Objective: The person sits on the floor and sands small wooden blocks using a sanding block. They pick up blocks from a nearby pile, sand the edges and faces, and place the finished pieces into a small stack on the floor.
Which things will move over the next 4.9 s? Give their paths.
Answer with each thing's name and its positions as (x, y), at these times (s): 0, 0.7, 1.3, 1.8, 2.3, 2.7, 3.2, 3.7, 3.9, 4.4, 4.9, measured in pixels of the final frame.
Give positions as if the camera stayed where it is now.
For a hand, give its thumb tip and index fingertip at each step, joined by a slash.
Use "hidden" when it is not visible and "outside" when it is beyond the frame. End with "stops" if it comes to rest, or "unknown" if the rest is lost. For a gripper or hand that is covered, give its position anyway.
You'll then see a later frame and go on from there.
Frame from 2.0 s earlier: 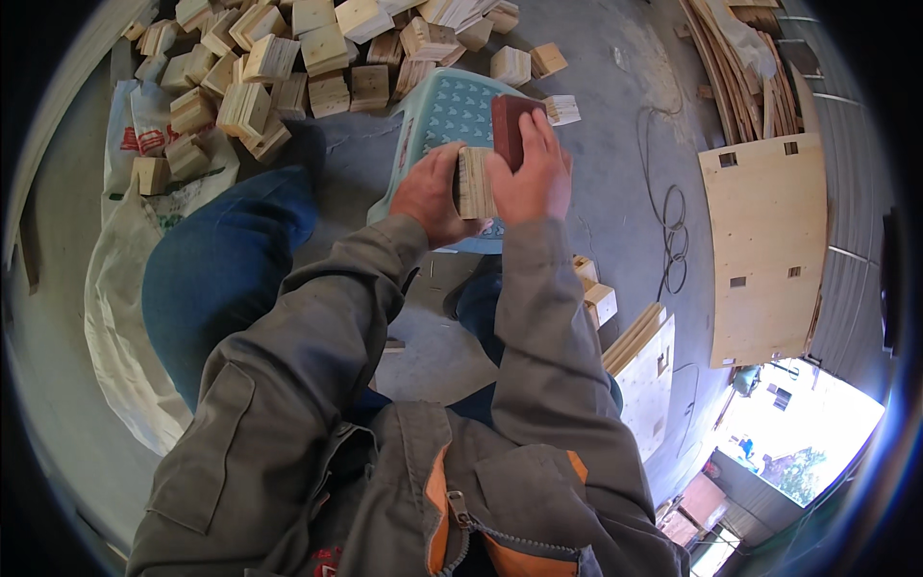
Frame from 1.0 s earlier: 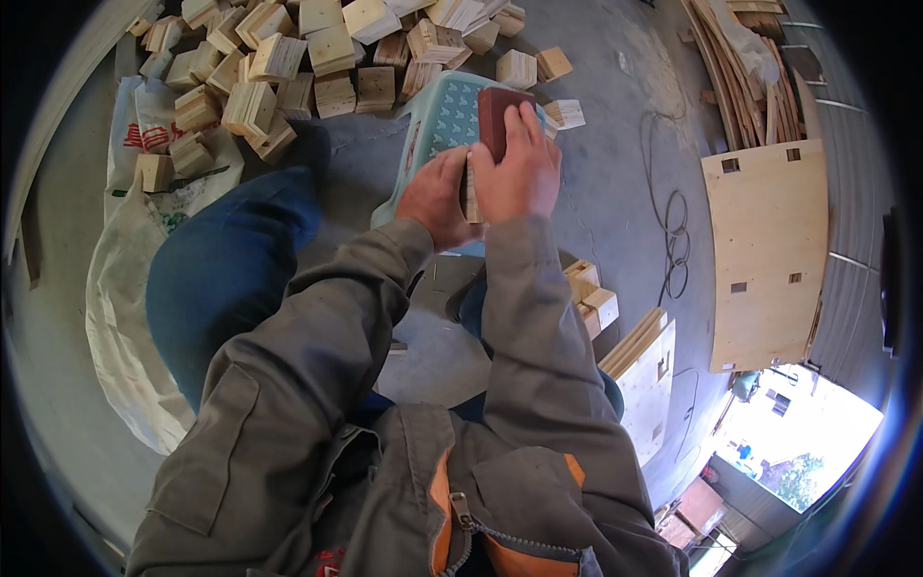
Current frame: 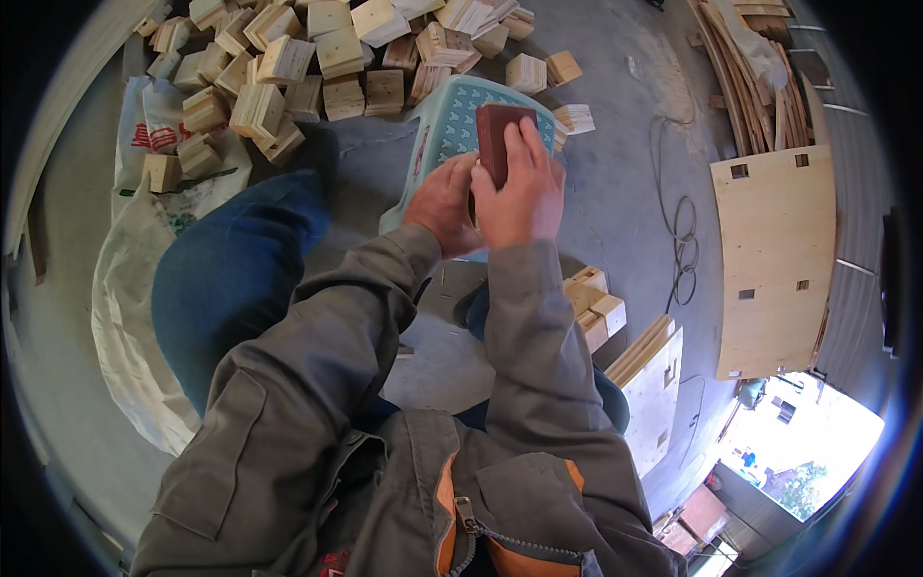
layered plywood block: (505, 185) (505, 187) (506, 197) (505, 191) (504, 195) (506, 195) (483, 193) (509, 198) stops
reddish-brown sanding block: (503, 141) (508, 247) (527, 121) (528, 239) (527, 132) (553, 218) (510, 199) (566, 164) (609, 230) (627, 228) (625, 231)
left hand: (492, 221)/(480, 157) (496, 217)/(483, 155) (501, 233)/(485, 155) (498, 227)/(483, 155) (498, 229)/(482, 155) (502, 228)/(485, 152) (495, 221)/(480, 153) (502, 231)/(486, 158) (498, 228)/(483, 153) (473, 156)/(457, 135) (476, 133)/(472, 140)
right hand: (481, 174)/(510, 126) (484, 282)/(515, 236) (516, 145)/(539, 109) (501, 274)/(534, 229) (515, 157)/(535, 119) (525, 248)/(564, 209) (488, 236)/(510, 186) (547, 185)/(575, 149) (592, 249)/(620, 212) (607, 252)/(643, 220) (603, 255)/(636, 223)

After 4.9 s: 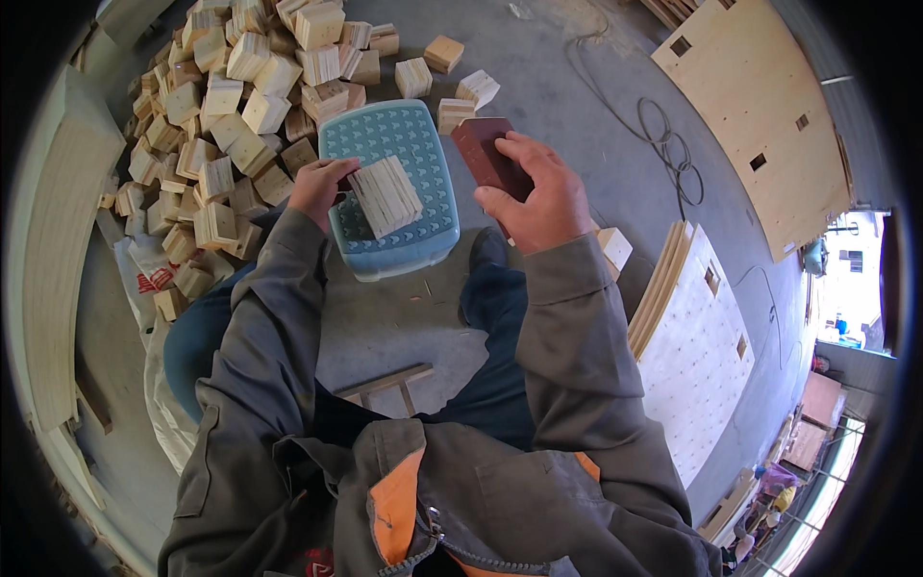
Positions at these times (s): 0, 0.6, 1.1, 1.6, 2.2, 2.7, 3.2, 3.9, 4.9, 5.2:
layered plywood block: (385, 196) (386, 196) (386, 196) (388, 176) (387, 199) (396, 199) (396, 193) stops
reddish-brown sanding block: (492, 159) (486, 164) (484, 165) (488, 167) (492, 174) (451, 192) (416, 226) (417, 231) (420, 234) (422, 219)
left hand: (353, 159)/(357, 165) (302, 166)/(308, 167) (382, 206)/(341, 153) (393, 214)/(375, 157) (393, 239)/(368, 178) (408, 235)/(365, 167) (416, 228)/(371, 174) stops
right hand: (482, 194)/(502, 145) (480, 200)/(497, 147) (477, 205)/(494, 152) (485, 206)/(499, 152) (487, 211)/(502, 160) (447, 233)/(454, 177) (410, 263)/(403, 226) (408, 272)/(404, 230) (413, 272)/(405, 230) (416, 256)/(408, 215)

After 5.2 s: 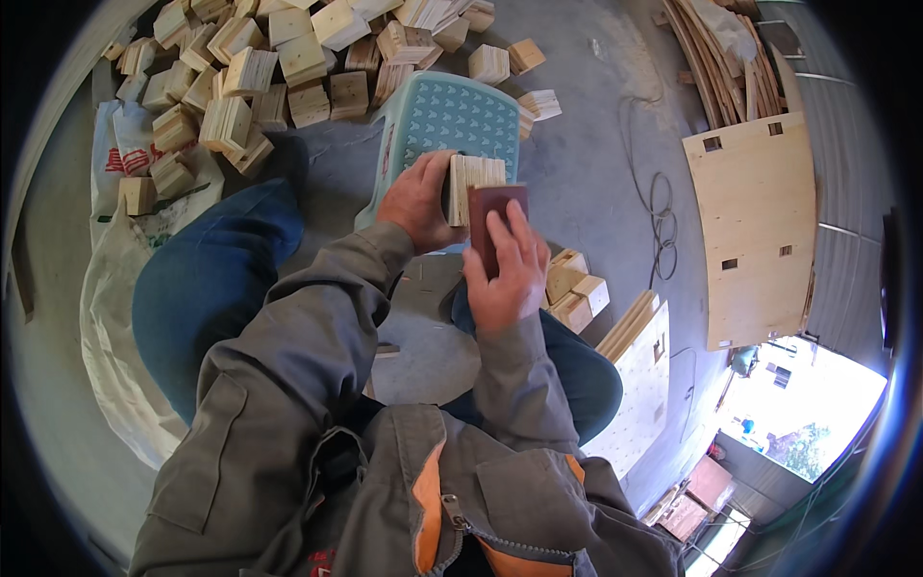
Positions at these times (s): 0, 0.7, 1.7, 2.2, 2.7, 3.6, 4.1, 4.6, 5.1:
reddish-brown sanding block: (498, 225) (516, 235) (517, 202) (519, 171) (521, 182) (519, 163) (528, 229) (510, 135) (528, 250)
right hand: (472, 255)/(490, 217) (489, 263)/(516, 226) (496, 229)/(523, 191) (500, 194)/(524, 156) (493, 208)/(521, 170) (494, 192)/(515, 152) (503, 256)/(523, 218) (497, 162)/(507, 126) (504, 275)/(524, 237)

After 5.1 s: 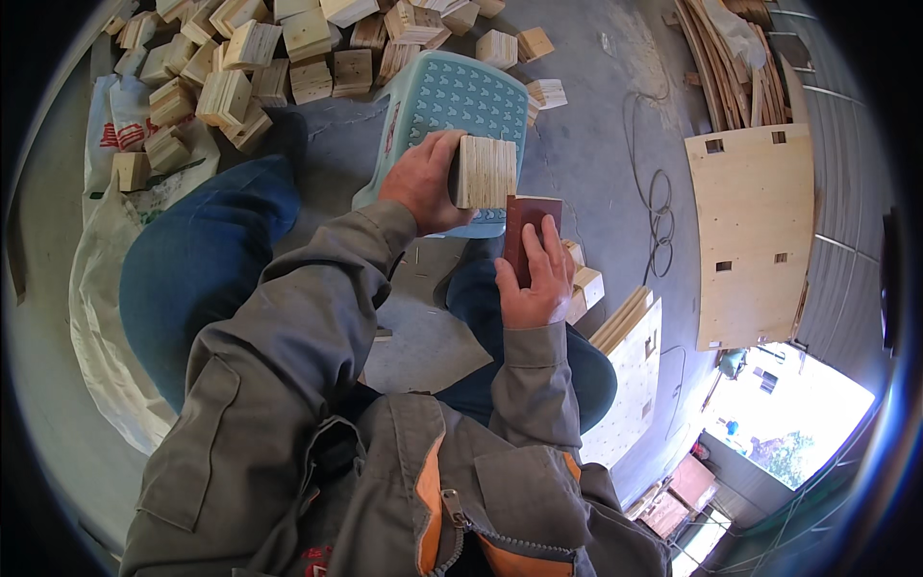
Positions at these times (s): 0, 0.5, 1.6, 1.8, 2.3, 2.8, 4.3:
layered plywood block: (485, 172) (480, 170) (476, 169) (475, 167) (488, 162) (461, 168) (478, 171)
reddish-brown sanding block: (531, 238) (522, 117) (510, 130) (503, 106) (506, 219) (488, 133) (511, 112)
right hand: (505, 262)/(527, 225) (501, 146)/(518, 108) (489, 160)/(506, 120) (484, 134)/(501, 95) (478, 252)/(497, 210) (465, 170)/(481, 125) (487, 140)/(507, 102)

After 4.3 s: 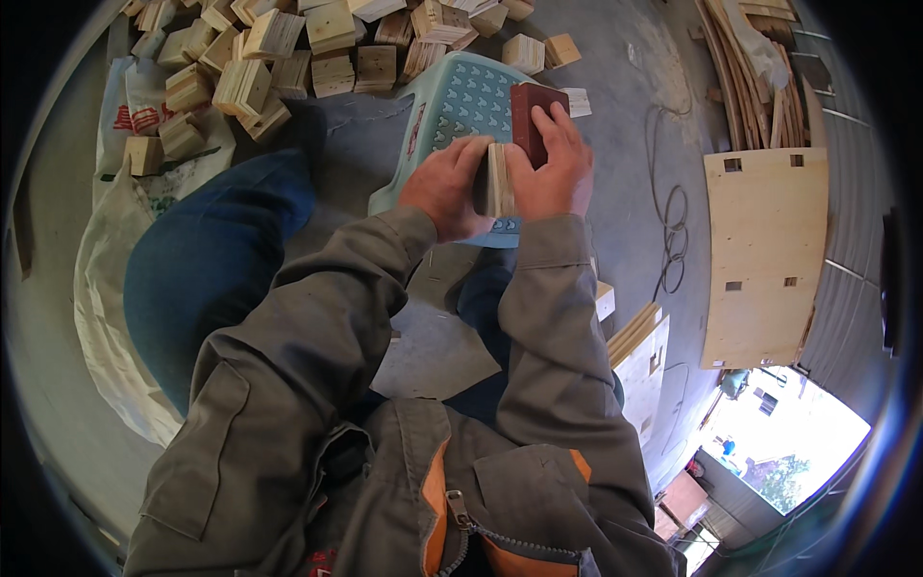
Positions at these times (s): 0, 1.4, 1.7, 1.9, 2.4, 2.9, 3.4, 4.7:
layered plywood block: (500, 180) (518, 176) (513, 174) (510, 170) (505, 166) (503, 153) (500, 165) (490, 187)
reddish-brown sanding block: (538, 123) (575, 157) (644, 222) (649, 263) (656, 250) (657, 259) (644, 251) (578, 228)
left hand: (490, 211)/(493, 140) (486, 211)/(493, 138) (484, 206)/(488, 137) (483, 208)/(484, 133) (477, 202)/(494, 132) (456, 178)/(501, 136) (450, 190)/(493, 163) (478, 226)/(480, 150)
right hand: (512, 150)/(535, 112) (557, 176)/(584, 143) (627, 233)/(655, 204) (630, 271)/(662, 246) (636, 261)/(667, 238) (637, 271)/(669, 248) (623, 266)/(657, 238) (553, 258)/(588, 220)

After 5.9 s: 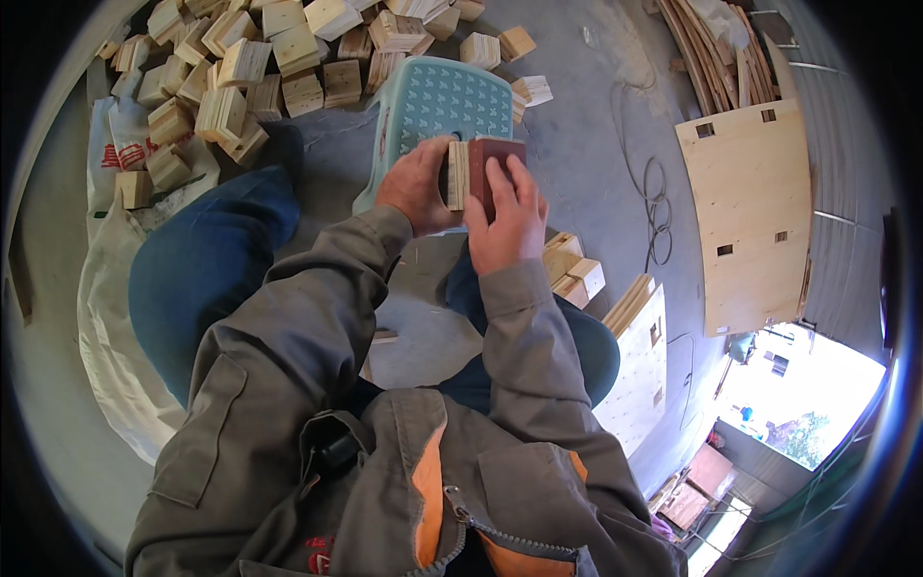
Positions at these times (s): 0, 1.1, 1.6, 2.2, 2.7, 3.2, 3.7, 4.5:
reddish-brown sanding block: (496, 176) (488, 162) (489, 189) (489, 154) (493, 207) (498, 126) (504, 225) (519, 147)
right hand: (472, 205)/(491, 163) (463, 191)/(483, 150) (466, 215)/(482, 174) (464, 181)/(483, 140) (471, 234)/(485, 192) (473, 152)/(491, 114) (480, 252)/(499, 213) (496, 171)/(516, 135)

